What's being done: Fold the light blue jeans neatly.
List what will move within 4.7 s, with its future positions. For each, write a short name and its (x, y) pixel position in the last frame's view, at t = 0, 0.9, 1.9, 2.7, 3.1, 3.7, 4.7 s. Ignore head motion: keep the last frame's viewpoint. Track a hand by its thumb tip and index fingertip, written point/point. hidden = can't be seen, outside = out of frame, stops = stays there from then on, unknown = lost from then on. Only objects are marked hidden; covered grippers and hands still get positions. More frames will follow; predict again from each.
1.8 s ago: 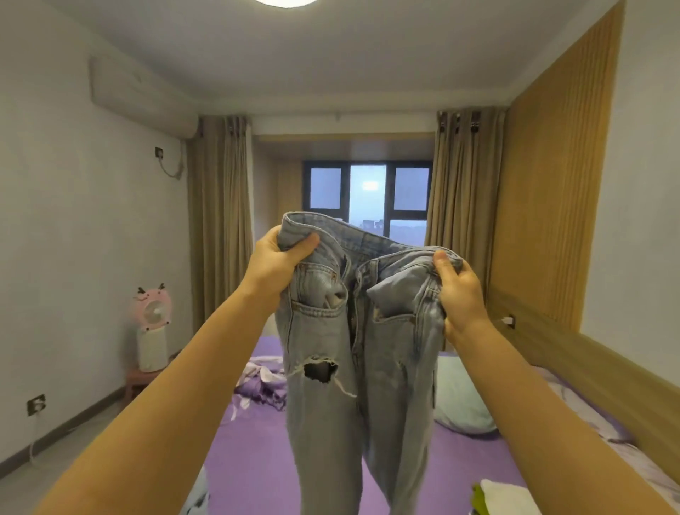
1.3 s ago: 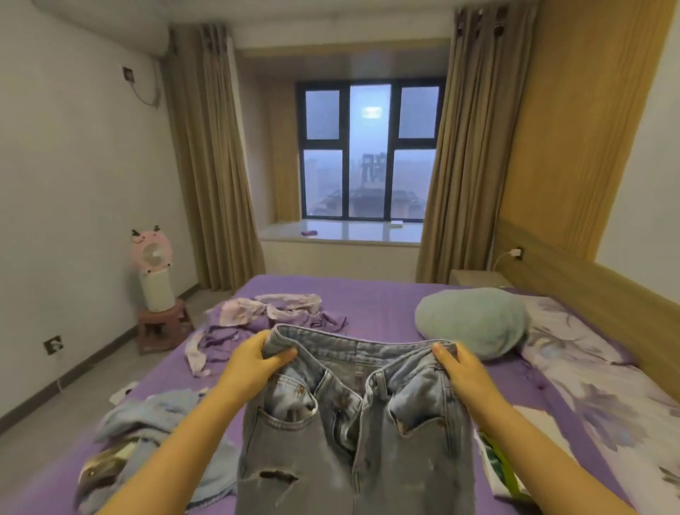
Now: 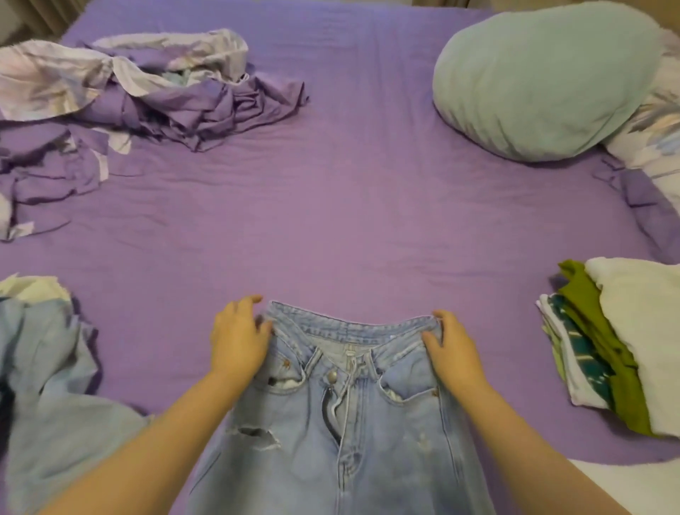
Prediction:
light blue ripped jeans: (346, 435) (349, 431) (348, 451) (346, 446) (345, 443) (345, 444) (348, 432)
left hand: (264, 317)/(258, 300) (349, 350)/(344, 330) (349, 420)/(352, 417) (350, 401)/(353, 400) (347, 402)/(345, 402) (348, 351)/(349, 349) (349, 342)/(333, 345)
right hand: (427, 332)/(433, 315) (369, 352)/(369, 336) (354, 426)/(364, 400) (353, 429)/(360, 405) (352, 411)/(383, 389) (356, 408)/(371, 399) (353, 359)/(358, 350)

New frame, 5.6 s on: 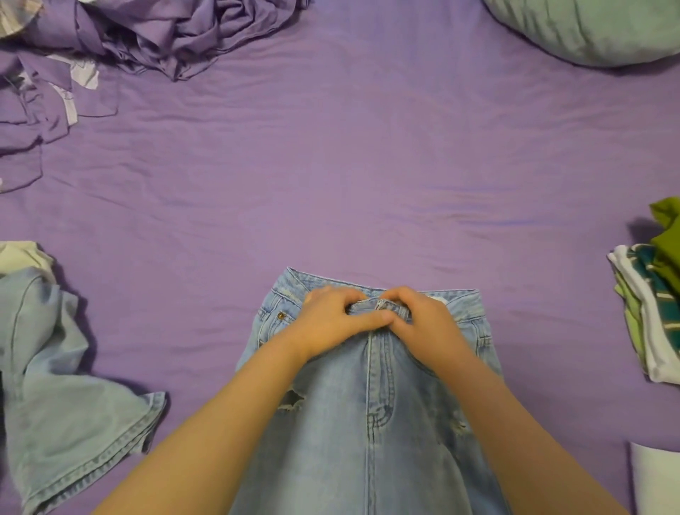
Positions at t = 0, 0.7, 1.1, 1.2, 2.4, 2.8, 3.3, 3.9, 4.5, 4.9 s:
light blue ripped jeans: (374, 414) (373, 416) (374, 417) (374, 416) (377, 409) (379, 411) (429, 467) hidden hidden hidden
left hand: (389, 309)/(365, 322) (390, 312)/(370, 324) (384, 328)/(372, 323) (384, 330)/(372, 323) (318, 299)/(257, 256) (318, 326)/(279, 304) (317, 243)/(290, 246) unknown
right hand: (380, 308)/(378, 294) (390, 309)/(383, 297) (386, 320)/(384, 316) (385, 322)/(384, 317) (432, 308)/(468, 282) (447, 325)/(469, 315) (539, 254)/(536, 271) unknown

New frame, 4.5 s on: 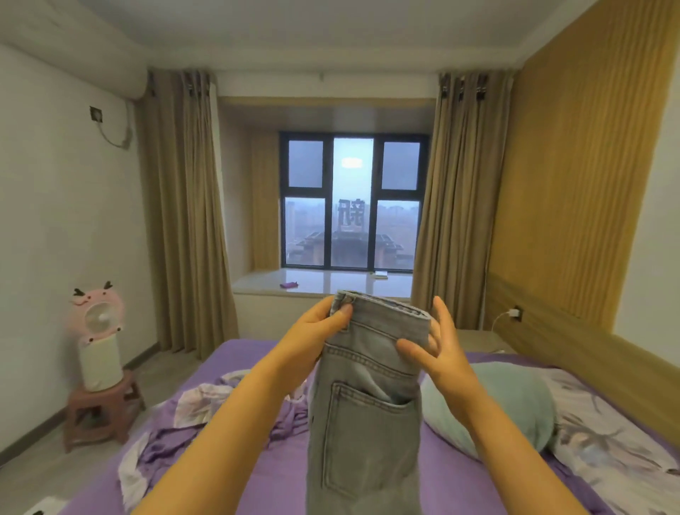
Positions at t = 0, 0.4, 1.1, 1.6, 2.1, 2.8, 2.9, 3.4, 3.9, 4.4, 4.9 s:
light blue ripped jeans: (367, 419) (359, 323) (346, 321) (325, 376) (324, 400) (308, 404) (306, 401) (324, 372) (332, 344) outside outside
left hand: (349, 306)/(362, 300) (311, 176)/(327, 185) (405, 231)/(403, 165) (371, 270)/(350, 231) (363, 282)/(340, 245) (312, 277)/(289, 241) (307, 278)/(282, 242) (312, 226)/(286, 185) (290, 167)/(260, 123) (312, 396)/(286, 364) outside
right hand: (397, 340)/(425, 295) (378, 213)/(384, 203) (347, 234)/(352, 223) (360, 422)/(363, 371) (384, 421)/(391, 436) (384, 417)/(384, 387) (380, 425)/(370, 399) (393, 364)/(393, 359) (413, 313)/(406, 303) outside/(419, 512) outside

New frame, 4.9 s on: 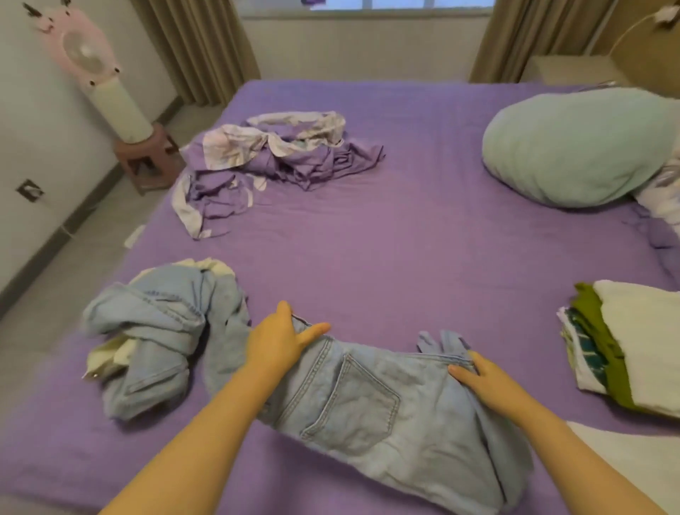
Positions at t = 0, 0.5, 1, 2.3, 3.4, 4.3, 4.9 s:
light blue ripped jeans: (414, 419) (355, 417) (317, 403) (325, 399) (358, 403) (388, 406) (380, 389)
left hand: (325, 324)/(287, 322) (252, 345)/(216, 350) (240, 342)/(243, 329) (362, 403)/(370, 397) (426, 380)/(419, 369) (481, 390)/(479, 393) (402, 329)/(402, 336)
right hand: (447, 365)/(445, 358) (364, 373)/(362, 368) (333, 353)/(333, 358) (439, 395)/(438, 354) (486, 409)/(507, 419) (541, 438)/(544, 433) (389, 383)/(410, 351)

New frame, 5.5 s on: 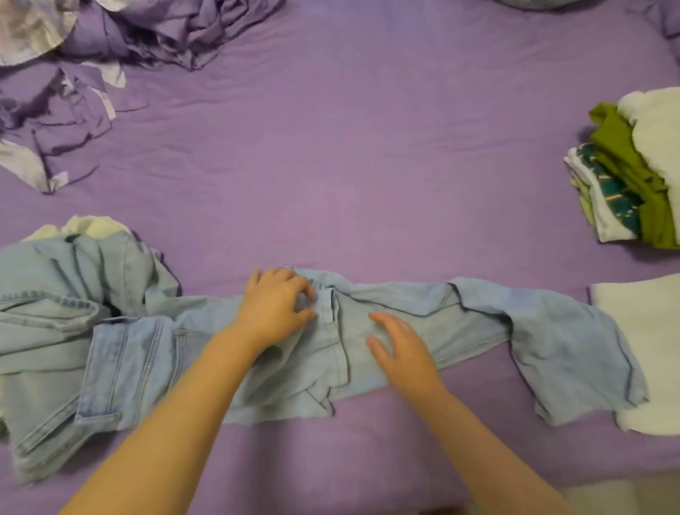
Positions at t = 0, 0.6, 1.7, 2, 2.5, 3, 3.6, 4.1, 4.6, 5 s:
light blue ripped jeans: (324, 350) (344, 335) (394, 326) (427, 327) (478, 326) (476, 328) (479, 327) (490, 332) (440, 333) (422, 338)
left hand: (314, 309)/(311, 296) (417, 305)/(401, 269) (501, 327)/(504, 310) (543, 343)/(543, 341) (606, 352)/(581, 312) (631, 353)/(607, 309) (641, 350)/(624, 305) (654, 350)/(631, 310) (593, 364)/(576, 321) (424, 382)/(406, 347)
right hand: (370, 338)/(369, 315) (522, 275)/(492, 254) (557, 355)/(547, 351) outside outside (675, 274)/(679, 273) outside outside (668, 340)/(641, 300) (488, 369)/(464, 341)

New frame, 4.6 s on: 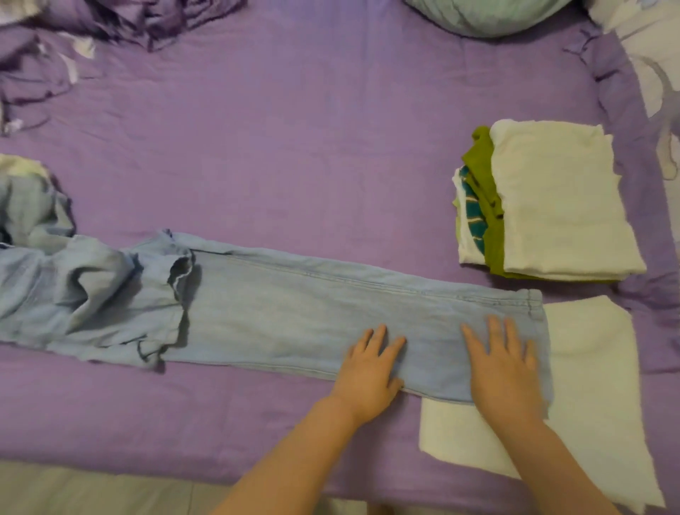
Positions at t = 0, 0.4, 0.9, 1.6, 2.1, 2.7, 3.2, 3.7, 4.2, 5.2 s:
light blue ripped jeans: (260, 313) (235, 312) (178, 301) (191, 296) (245, 318) (281, 321) (259, 319) (231, 316) (209, 312) (235, 316)
left hand: (399, 374)/(400, 330) (220, 352)/(221, 318) (62, 293)/(56, 265) (156, 304)/(166, 276) (276, 336)/(272, 306) (394, 325)/(392, 294) (298, 293)/(311, 275) (184, 244)/(196, 240) (169, 236)/(171, 243) (315, 318)/(318, 282)
right hand: (482, 367)/(468, 322) (275, 351)/(270, 322) (134, 293)/(161, 264) (341, 265)/(338, 289) (551, 322)/(550, 340) (528, 327)/(535, 321) (379, 291)/(371, 281) (296, 270)/(306, 266) (248, 259)/(255, 259) (361, 281)/(374, 284)

